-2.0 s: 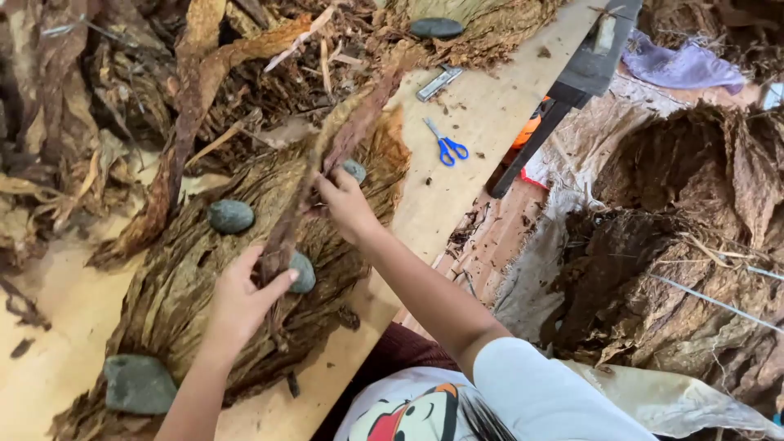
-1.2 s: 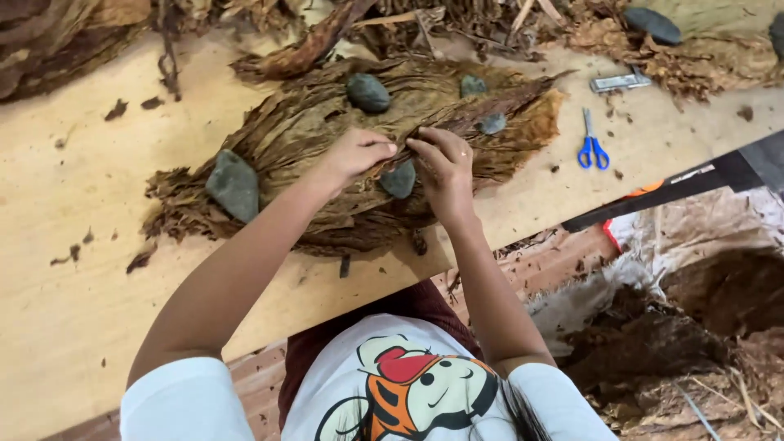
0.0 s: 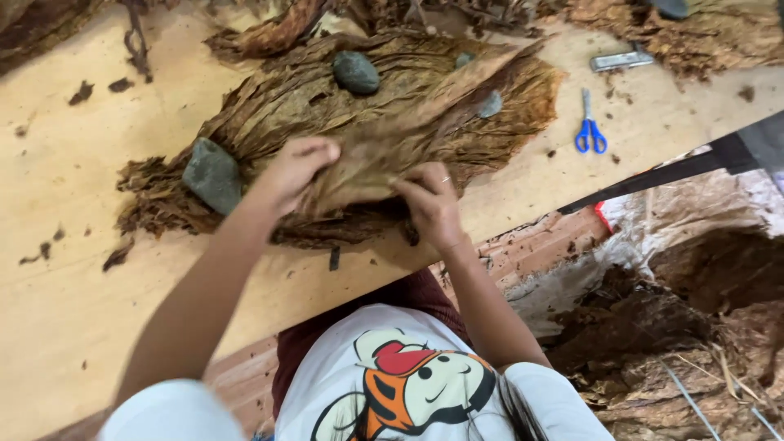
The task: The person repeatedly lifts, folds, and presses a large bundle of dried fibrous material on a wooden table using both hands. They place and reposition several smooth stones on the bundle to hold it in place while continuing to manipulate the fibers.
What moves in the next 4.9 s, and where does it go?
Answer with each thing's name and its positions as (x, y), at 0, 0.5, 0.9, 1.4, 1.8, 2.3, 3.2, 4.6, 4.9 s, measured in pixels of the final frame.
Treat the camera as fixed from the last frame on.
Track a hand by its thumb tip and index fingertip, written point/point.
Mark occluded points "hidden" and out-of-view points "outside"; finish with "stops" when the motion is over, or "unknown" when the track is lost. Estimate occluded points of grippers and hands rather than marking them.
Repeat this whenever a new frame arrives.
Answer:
dried brown tobacco leaf: (392, 145) (409, 180) (339, 214) (346, 235) (346, 262) (324, 246) (326, 257) (311, 257) (309, 251)
left hand: (348, 159)/(352, 153) (444, 134)/(438, 111) (446, 154)/(447, 156) (445, 194)/(440, 187) (421, 198)/(435, 194) (429, 158)/(433, 165) (432, 183)/(453, 165) (421, 137)/(436, 140) (436, 138)/(442, 142)
right hand: (399, 182)/(393, 185) (320, 235)/(315, 243) (448, 201)/(448, 192) (465, 190)/(474, 176) (476, 207)/(489, 214) (419, 189)/(435, 195) (457, 167)/(461, 172) (455, 171)/(452, 173) (469, 166)/(460, 175)

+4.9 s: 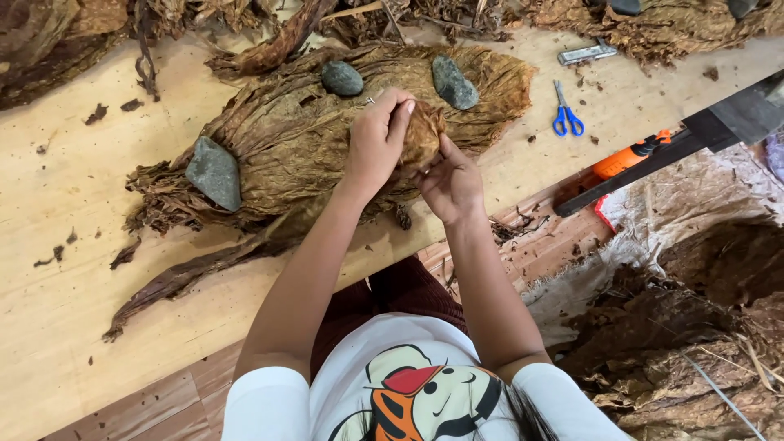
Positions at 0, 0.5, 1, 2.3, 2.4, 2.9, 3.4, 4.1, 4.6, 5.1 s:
dried brown tobacco leaf: (300, 220) (306, 229) (304, 216) (332, 186) (344, 180) (365, 161) (383, 149) (350, 147) (348, 146) (377, 158)
left hand: (408, 103)/(415, 107) (421, 112)/(422, 123) (418, 85)/(424, 92) (313, 104)/(318, 113) (331, 108)/(334, 112) (353, 102)/(352, 92) (384, 152)/(354, 128) (269, 96)/(282, 108) (287, 102)/(290, 102) (334, 131)/(347, 105)
right hand: (444, 131)/(436, 139) (463, 119)/(456, 133) (438, 132)/(443, 136) (426, 156)/(430, 147) (430, 152)/(434, 148) (475, 133)/(465, 135) (406, 146)/(409, 164) (419, 163)/(421, 173) (427, 168)/(434, 165) (458, 157)/(453, 163)

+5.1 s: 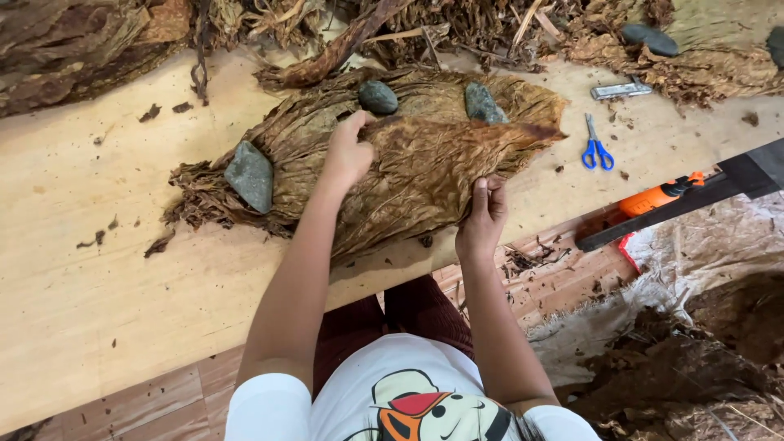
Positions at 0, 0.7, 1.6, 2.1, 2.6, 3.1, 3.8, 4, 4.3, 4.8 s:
dried brown tobacco leaf: (404, 178) (404, 185) (416, 156) (407, 157) (388, 166) (379, 169) (409, 165) (413, 157) (407, 152) (406, 148)
left hand: (367, 148)/(382, 125) (376, 109)/(371, 120) (386, 156)/(358, 147) (364, 161)/(362, 155) (336, 124)/(338, 119) (345, 113)/(344, 117) (397, 118)/(365, 133) (387, 109)/(384, 108) (386, 93)/(393, 93) (397, 59)/(396, 55)
right hand: (484, 183)/(479, 188) (492, 187)/(492, 191) (469, 159)/(488, 151) (443, 186)/(455, 167) (447, 202)/(448, 203) (450, 221)/(452, 226) (391, 223)/(391, 203) (397, 225)/(393, 216) (393, 244)/(387, 236) (392, 245)/(377, 231)

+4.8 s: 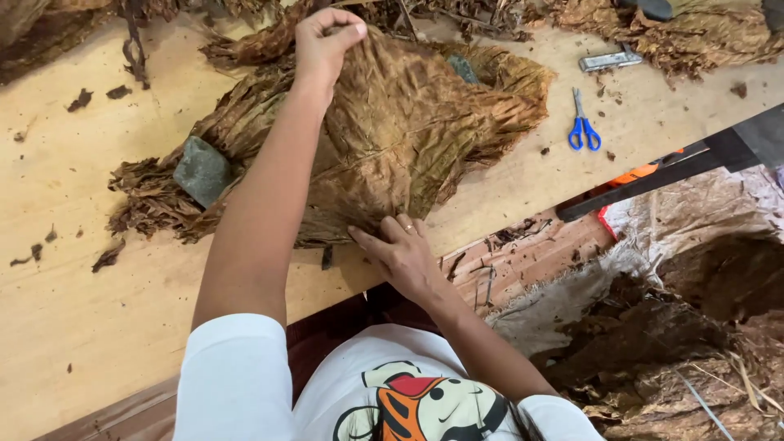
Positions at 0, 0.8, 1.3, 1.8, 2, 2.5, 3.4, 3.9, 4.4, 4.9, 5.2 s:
dried brown tobacco leaf: (380, 135) (401, 141) (404, 137) (396, 128) (411, 133) (391, 141) (411, 168) (423, 97) (378, 78) (379, 105) (378, 109)
left hand: (365, 29)/(364, 24) (397, 79)/(387, 80) (407, 65)/(403, 70) (409, 18)/(405, 22) (423, 32)/(423, 22) (331, 153)/(319, 148) (335, 144)/(343, 152) (368, 13)/outside (361, 170)/(328, 130) (355, 192)/(334, 150) (361, 214)/(320, 134)
right hand: (369, 241)/(352, 228) (450, 166)/(449, 152) (452, 166)/(455, 146) (466, 181)/(468, 180) (486, 172)/(473, 164) (343, 218)/(334, 196) (433, 196)/(435, 186) (462, 114)/(465, 99) (369, 152)/(421, 117) (413, 167)/(426, 154) (408, 162)/(420, 139)

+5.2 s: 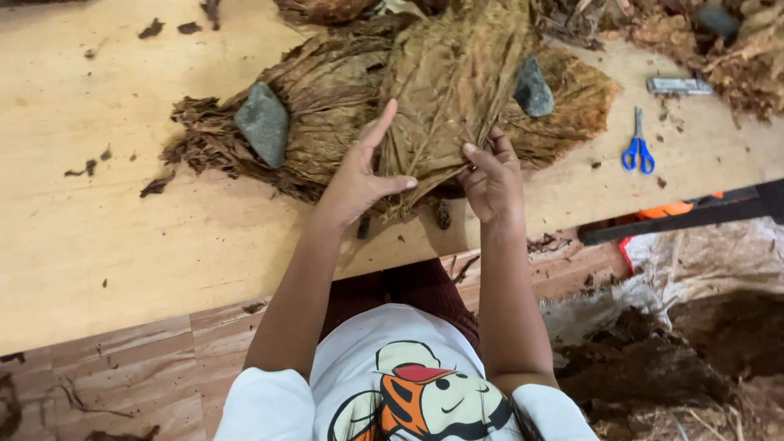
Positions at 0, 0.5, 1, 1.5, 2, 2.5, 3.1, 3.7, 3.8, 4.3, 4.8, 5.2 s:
dried brown tobacco leaf: (453, 86) (541, 25) (460, 94) (421, 76) (378, 72) (398, 79) (400, 76) (408, 70) (400, 71) (413, 82) (414, 81) (418, 93)
large angular grey stone: (262, 124) (262, 124) (262, 124) (252, 115) (259, 160) (263, 85) (251, 95) (244, 104) (241, 105) (246, 111) stops
left hand: (418, 187)/(396, 99) (450, 77)/outside (329, 108)/(339, 98) (293, 89)/(312, 60) (240, 102)/(263, 51) (261, 138)/(269, 84) (230, 106)/(228, 92) (212, 107)/(214, 100) (210, 106)/(212, 101) (205, 109)/(176, 83) (386, 127)/(392, 114) (374, 129)/(372, 132)
right hand: (466, 147)/(482, 127) (614, 10)/outside (447, 116)/(484, 123) (239, 125)/(277, 85) (248, 192)/(264, 137) (233, 90)/(278, 60) (228, 114)/(270, 70) (232, 140)/(262, 92) (235, 140)/(258, 97) (267, 120)/(272, 62) (440, 121)/(445, 103) (441, 126)/(441, 129)

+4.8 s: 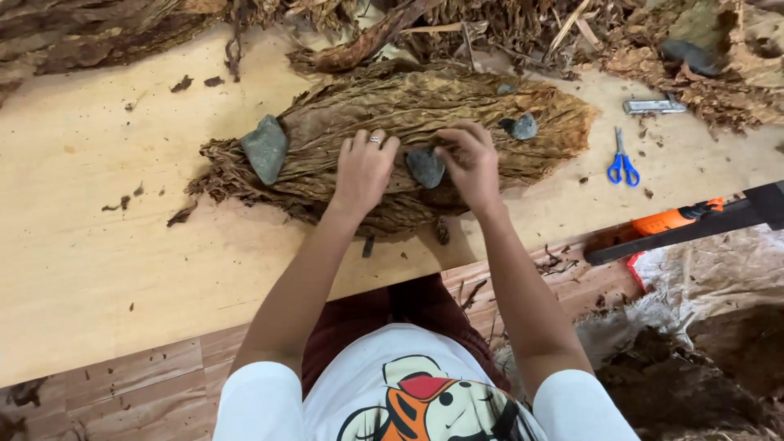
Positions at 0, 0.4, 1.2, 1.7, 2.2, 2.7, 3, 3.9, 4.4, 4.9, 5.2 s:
dried brown tobacco leaf: (410, 116) (414, 126) (415, 120) (404, 139) (397, 144) (406, 140) (410, 130) (404, 139) (405, 147) (399, 151) (412, 148)
flat teardrop-shaped grey stone: (424, 167) (424, 167) (421, 153) (458, 206) (419, 169) (424, 177) stops
rounded oval dark grey stone: (405, 83) (405, 83) (405, 83) (405, 83) (405, 83) (405, 83) (405, 83) (410, 69) (413, 69) (400, 77) (405, 86)
left hand: (388, 157)/(393, 146) (378, 159)/(376, 161) (417, 132)/(411, 133) (414, 181)/(412, 174) (414, 196)/(411, 199) (414, 206)/(407, 214) (391, 105)/(395, 97) (400, 96)/(398, 91) (393, 71)/(397, 69) (383, 66)/(384, 71) (383, 79)/(387, 74)
right hand: (435, 148)/(439, 133) (436, 153)/(437, 155) (415, 172)/(439, 144) (449, 222)/(458, 192) (412, 165)/(425, 161) (413, 181)/(438, 169) (408, 188)/(437, 171) (404, 76)/(420, 62) (405, 78)/(424, 55) (394, 92)/(410, 57) (398, 96)/(418, 64)

